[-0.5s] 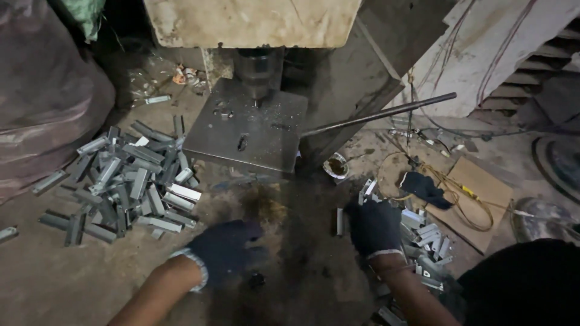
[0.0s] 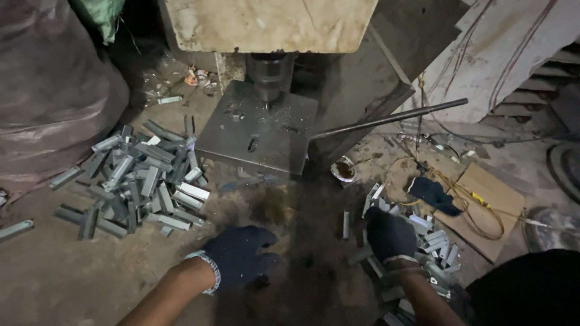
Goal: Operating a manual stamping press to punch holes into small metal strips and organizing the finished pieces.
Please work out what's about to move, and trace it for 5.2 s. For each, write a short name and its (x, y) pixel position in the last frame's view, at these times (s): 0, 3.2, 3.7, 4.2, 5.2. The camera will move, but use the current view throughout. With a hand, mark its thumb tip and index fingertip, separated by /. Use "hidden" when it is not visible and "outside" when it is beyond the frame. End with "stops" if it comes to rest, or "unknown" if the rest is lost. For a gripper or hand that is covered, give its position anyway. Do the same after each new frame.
thin oil brush: hidden hidden (347, 163) (360, 174) (286, 130)
right hand: (369, 221)/(368, 221) (363, 223)/(362, 227) (352, 177)/(348, 174) (374, 192)/(364, 192) (302, 158)/(306, 146)

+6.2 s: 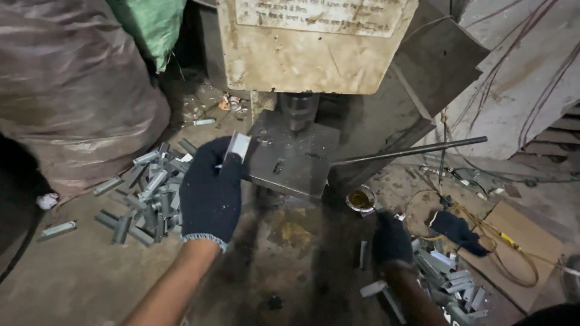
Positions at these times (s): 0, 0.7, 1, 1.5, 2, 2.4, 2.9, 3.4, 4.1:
long metal press lever: (410, 151) (410, 151) (410, 151) (412, 149) (389, 175) (388, 174) (379, 180) (371, 188) (407, 144)
small metal channel strip: (237, 149) (248, 163) (262, 156) (273, 148) (274, 140) (277, 138) (277, 135) (276, 134) (288, 137)
left hand: (234, 153)/(232, 143) (246, 164)/(244, 153) (260, 165)/(254, 153) (273, 161)/(261, 150) (265, 142)/(262, 130) (266, 139)/(262, 123) (271, 137)/(268, 116) (265, 132)/(280, 114) (282, 149)/(276, 136)
right hand: (382, 227)/(380, 217) (366, 223)/(369, 215) (366, 218)/(373, 208) (426, 129)/(441, 132) (406, 182)/(412, 179) (404, 179)/(414, 180) (396, 186)/(402, 188) (389, 207)/(393, 193) (447, 213)/(435, 176)

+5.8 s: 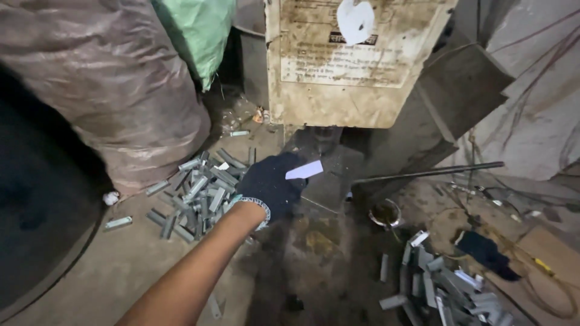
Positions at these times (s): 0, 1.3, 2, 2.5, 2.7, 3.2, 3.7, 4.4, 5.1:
long metal press lever: (428, 173) (428, 173) (401, 195) (390, 198) (387, 202) (424, 174) (421, 176) (405, 190) (405, 192)
small metal channel strip: (304, 170) (310, 166) (310, 165) (309, 163) (312, 163) (307, 157) (304, 166) stops
left hand: (302, 176)/(302, 163) (306, 173)/(304, 158) (303, 172)/(300, 158) (303, 171)/(300, 156) (304, 170)/(299, 154) (297, 164)/(296, 144) (298, 175)/(292, 143) (316, 173)/(308, 151) (311, 177)/(301, 163)

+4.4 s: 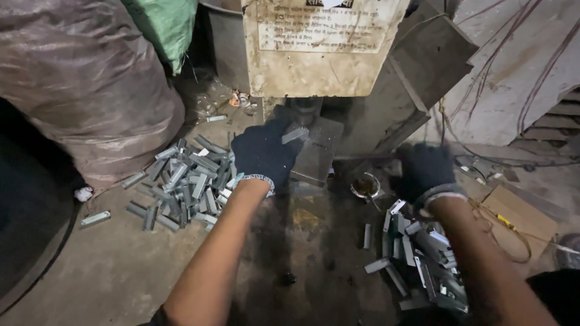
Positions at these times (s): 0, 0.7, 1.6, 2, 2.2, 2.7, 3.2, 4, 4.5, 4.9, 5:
long metal press lever: (388, 156) (388, 158) (366, 171) (396, 145) (403, 141) (404, 140) (401, 145) (383, 160) (369, 167) (368, 168) (386, 157)
left hand: (301, 142)/(291, 119) (296, 146)/(284, 133) (295, 139)/(281, 124) (296, 137)/(283, 123) (295, 136)/(286, 124) (299, 141)/(290, 130) (296, 143)/(288, 146) (298, 145)/(294, 140) (275, 129)/(278, 120) (276, 126)/(285, 112) (275, 126)/(286, 113)
right hand: (394, 178)/(403, 156) (395, 180)/(403, 155) (367, 197)/(379, 183) (402, 161)/(408, 147) (409, 157)/(412, 144) (401, 162)/(410, 145) (397, 162)/(409, 148) (386, 188)/(393, 164) (369, 191)/(379, 176) (374, 187)/(379, 172) (388, 172)/(393, 161)

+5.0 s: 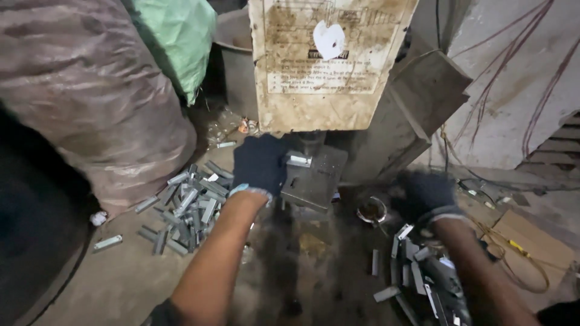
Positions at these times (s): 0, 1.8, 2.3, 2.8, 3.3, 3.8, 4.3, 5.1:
long metal press lever: (388, 184) (410, 169) (410, 169) (386, 188) (376, 193) (369, 200) (400, 169) (401, 173)
small metal channel strip: (375, 263) (326, 270) (298, 183) (304, 163) (300, 162) (305, 164) (299, 160) (296, 174)
right hand: (390, 199)/(394, 188) (329, 269)/(323, 264) (364, 195)/(365, 180) (390, 213)/(400, 186) (378, 222)/(392, 195) (367, 222)/(374, 204) (404, 187)/(414, 173) (403, 194)/(410, 173)

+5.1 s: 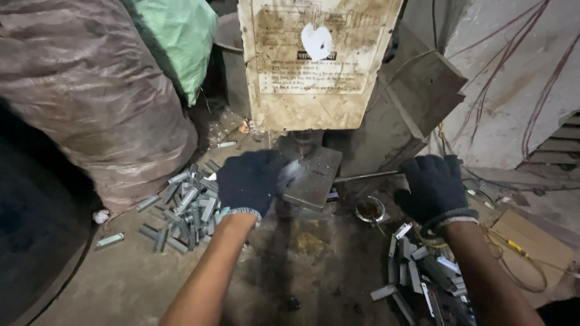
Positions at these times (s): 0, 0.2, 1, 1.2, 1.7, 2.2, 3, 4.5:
long metal press lever: (395, 172) (396, 171) (378, 190) (372, 193) (363, 200) (396, 173) (392, 178) (387, 179)
small metal channel strip: (289, 173) (295, 174) (291, 162) (291, 162) (289, 158) (286, 164) (279, 177) (301, 164)
left hand: (290, 167)/(282, 163) (295, 178)/(287, 175) (281, 162)/(279, 150) (283, 161)/(280, 151) (282, 159)/(278, 147) (285, 167)/(273, 157) (247, 168)/(244, 158) (300, 172)/(292, 164)
right hand: (397, 194)/(404, 173) (396, 193)/(403, 172) (380, 221)/(389, 192) (375, 225)/(387, 205) (367, 226)/(375, 208) (398, 196)/(403, 175) (396, 202)/(401, 177) (388, 202)/(393, 180)

